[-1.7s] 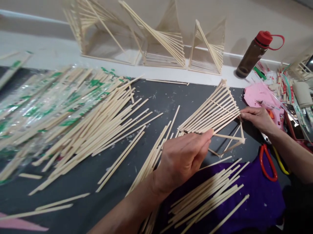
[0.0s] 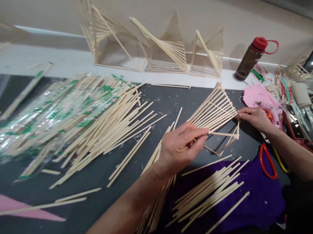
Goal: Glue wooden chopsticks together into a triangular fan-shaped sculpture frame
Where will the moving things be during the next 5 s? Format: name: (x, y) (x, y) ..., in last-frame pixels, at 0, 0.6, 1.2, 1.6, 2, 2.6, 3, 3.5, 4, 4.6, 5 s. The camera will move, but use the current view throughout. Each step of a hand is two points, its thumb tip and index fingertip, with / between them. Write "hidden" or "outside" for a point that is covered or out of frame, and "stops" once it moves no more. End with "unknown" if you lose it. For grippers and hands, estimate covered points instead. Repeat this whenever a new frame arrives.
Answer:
fan-shaped chopstick sculpture frame: (215, 116) (216, 115) (219, 116) (223, 118) (221, 119) (223, 119) (220, 119) (218, 115) (217, 117) stops
pink hot glue gun: (270, 112) (270, 112) (270, 112) (267, 115) (267, 116) (295, 113) (280, 116) (258, 110) (253, 110) (249, 111) (248, 111)
left hand: (204, 135)/(209, 132) (205, 134)/(210, 132) (203, 134)/(209, 130) (206, 133)/(209, 132) (206, 134)/(209, 132) (210, 133)/(212, 133) (211, 131)/(213, 133) (208, 128)/(210, 128) (202, 124)/(206, 124) (203, 131)/(205, 128) (202, 133)/(204, 130)
right hand: (237, 115)/(234, 117) (238, 116)/(234, 117) (274, 114)/(267, 112) (273, 121)/(272, 121) (268, 119)/(270, 122) (297, 120)/(292, 122) (286, 129)/(276, 123) (265, 123)/(259, 119) (259, 123)/(257, 119) (251, 122)/(252, 120) (249, 120)/(252, 121)

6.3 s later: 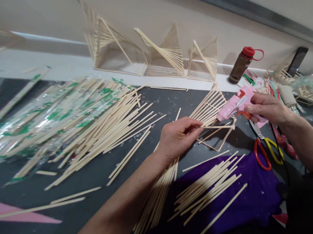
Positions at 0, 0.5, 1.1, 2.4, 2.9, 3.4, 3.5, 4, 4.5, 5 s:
pink hot glue gun: (239, 104) (237, 103) (236, 105) (254, 117) (257, 117) stops
wooden chopstick: hidden hidden hidden hidden (205, 144) (220, 119) (224, 118) (219, 116) stops
left hand: (200, 128)/(202, 127) (200, 128)/(203, 126) (199, 128)/(202, 126) (205, 134)/(202, 137) (187, 159)/(185, 160) (198, 120)/(196, 118) (211, 116)/(206, 118) (211, 113)/(206, 120) (212, 115)/(207, 122) (215, 116)/(208, 122)
right hand: (243, 108)/(242, 111) (240, 109)/(243, 111) (238, 110)/(242, 112) (258, 115)/(259, 118) (256, 117)/(256, 118) (241, 115)/(237, 116) (240, 115)/(236, 116) (232, 115)/(228, 115) (230, 114)/(225, 118) (228, 113)/(222, 116)

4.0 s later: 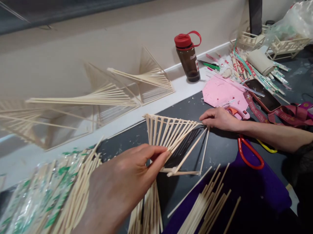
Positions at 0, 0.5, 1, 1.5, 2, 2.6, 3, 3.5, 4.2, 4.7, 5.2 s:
fan-shaped chopstick sculpture frame: (172, 136) (171, 136) (171, 136) (171, 136) (171, 136) (175, 137) (173, 141) (173, 139) (163, 144) (146, 151) (153, 149)
wooden chopstick: (185, 137) (184, 137) (185, 136) (184, 136) (184, 136) (184, 138) (180, 146) (182, 146) (177, 151) stops
left hand: (163, 149)/(167, 155) (166, 150)/(169, 156) (169, 150)/(170, 155) (171, 151)/(173, 154) (171, 151)/(172, 155) (166, 154)/(171, 154) (146, 171)/(158, 165) (150, 178)/(159, 169) (129, 174)/(140, 174) (144, 185)/(144, 182) (148, 181)/(148, 184)
right hand: (204, 122)/(200, 124) (201, 122)/(197, 129) (199, 122)/(195, 126) (197, 121)/(195, 127) (197, 121)/(197, 127) (198, 121)/(195, 125) (199, 121)/(197, 126) (200, 121)/(198, 125) (193, 124)/(195, 126) stops

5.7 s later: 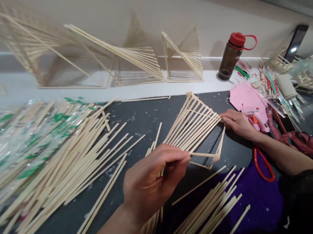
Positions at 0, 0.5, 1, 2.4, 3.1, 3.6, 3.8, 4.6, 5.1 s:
fan-shaped chopstick sculpture frame: (196, 127) (196, 126) (197, 128) (194, 130) (196, 129) (201, 131) stops
wooden chopstick: (205, 136) (205, 135) (205, 136) (202, 145) (204, 145) (208, 139) (208, 138) (206, 137) (206, 136)
left hand: (183, 158)/(189, 162) (185, 157)/(189, 161) (184, 157)/(188, 161) (183, 159)/(187, 154) (185, 154)/(187, 147) (188, 155)/(194, 154) stops
right hand: (222, 118)/(218, 122) (222, 118)/(218, 123) (222, 118)/(218, 124) (223, 122)/(217, 121) (227, 122)/(221, 119) (235, 125)/(229, 122) (231, 125)/(225, 124) (228, 126)/(224, 127) (225, 121)/(221, 125)

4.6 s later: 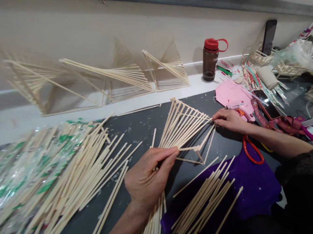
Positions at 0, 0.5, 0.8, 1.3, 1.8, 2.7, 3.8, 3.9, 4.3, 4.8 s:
fan-shaped chopstick sculpture frame: (184, 129) (183, 128) (183, 128) (184, 128) (184, 128) (185, 127) (181, 128) (180, 129) (176, 131) (171, 131)
left hand: (173, 153)/(178, 150) (174, 152)/(179, 150) (173, 152)/(179, 150) (175, 152)/(180, 150) (176, 151)/(181, 149) (175, 153)/(181, 148) (177, 153)/(184, 151) (176, 154)/(184, 152) (177, 158)/(182, 154) (175, 160)/(183, 154)
right hand: (216, 122)/(212, 123) (212, 117)/(210, 122) (211, 119)/(208, 121) (211, 118)/(207, 121) (212, 119)/(208, 121) (212, 119)/(207, 120) (210, 117)/(209, 121) stops

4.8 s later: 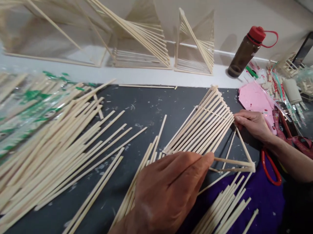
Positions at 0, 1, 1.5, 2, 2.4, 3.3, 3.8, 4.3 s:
fan-shaped chopstick sculpture frame: (208, 127) (214, 125) (225, 119) (228, 124) (223, 128) (222, 130) (219, 129) (218, 127)
wooden chopstick: (223, 136) (224, 134) (228, 127) (226, 133) (220, 136) (219, 137) (216, 136) (214, 134)
left hand: (207, 167)/(218, 161) (210, 160)/(216, 158) (210, 135)/(220, 133) (197, 129)/(203, 125) (197, 122)/(198, 115) (198, 121)/(194, 109) (198, 119)/(193, 109) (200, 119)/(194, 108)
right hand: (234, 118)/(233, 125) (237, 120)/(233, 124) (245, 125)/(240, 129) (250, 141)/(247, 144) (239, 153)/(240, 155) (243, 151)/(238, 158) (240, 158)/(236, 160) (273, 142)/(268, 144)

